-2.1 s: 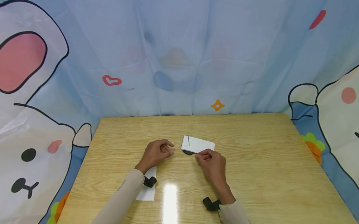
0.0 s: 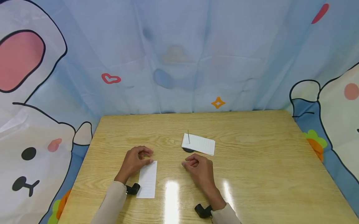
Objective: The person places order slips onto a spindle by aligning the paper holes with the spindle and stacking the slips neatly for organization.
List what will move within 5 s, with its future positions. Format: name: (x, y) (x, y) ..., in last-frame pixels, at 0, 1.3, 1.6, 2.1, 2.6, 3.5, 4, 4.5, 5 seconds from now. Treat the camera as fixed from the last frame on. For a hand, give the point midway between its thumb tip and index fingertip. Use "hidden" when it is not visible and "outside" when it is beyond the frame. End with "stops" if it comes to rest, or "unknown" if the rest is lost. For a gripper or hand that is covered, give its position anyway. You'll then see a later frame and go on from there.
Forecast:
white lined order slip: (147, 179) (152, 179) (153, 179) (150, 180) (152, 179) (157, 173) (158, 170) (161, 167) (167, 164)
right hand: (194, 160) (192, 162) (191, 163) (191, 163) (190, 163) (181, 170) (177, 178) (180, 176) (188, 165)

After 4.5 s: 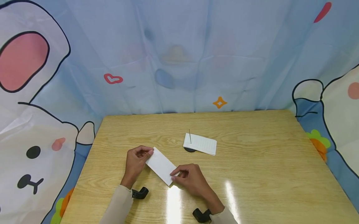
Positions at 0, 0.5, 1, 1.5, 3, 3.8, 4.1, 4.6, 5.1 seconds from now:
white lined order slip: (163, 166) (169, 163) (170, 161) (174, 159) (183, 150) (189, 142) (191, 140) (194, 136) (198, 132)
left hand: (164, 149) (169, 156) (171, 154) (172, 154) (180, 146) (186, 139) (187, 137) (190, 132) (194, 128)
right hand: (181, 175) (189, 164) (191, 164) (195, 159) (204, 150) (211, 143) (212, 141) (215, 136) (219, 133)

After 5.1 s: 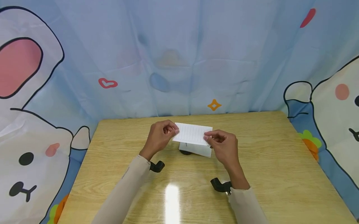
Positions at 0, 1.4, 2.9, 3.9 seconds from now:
white lined order slip: (192, 134) (194, 134) (196, 144) (195, 145)
left hand: (189, 130) (192, 129) (194, 139) (194, 141)
right hand: (213, 134) (214, 135) (215, 145) (214, 147)

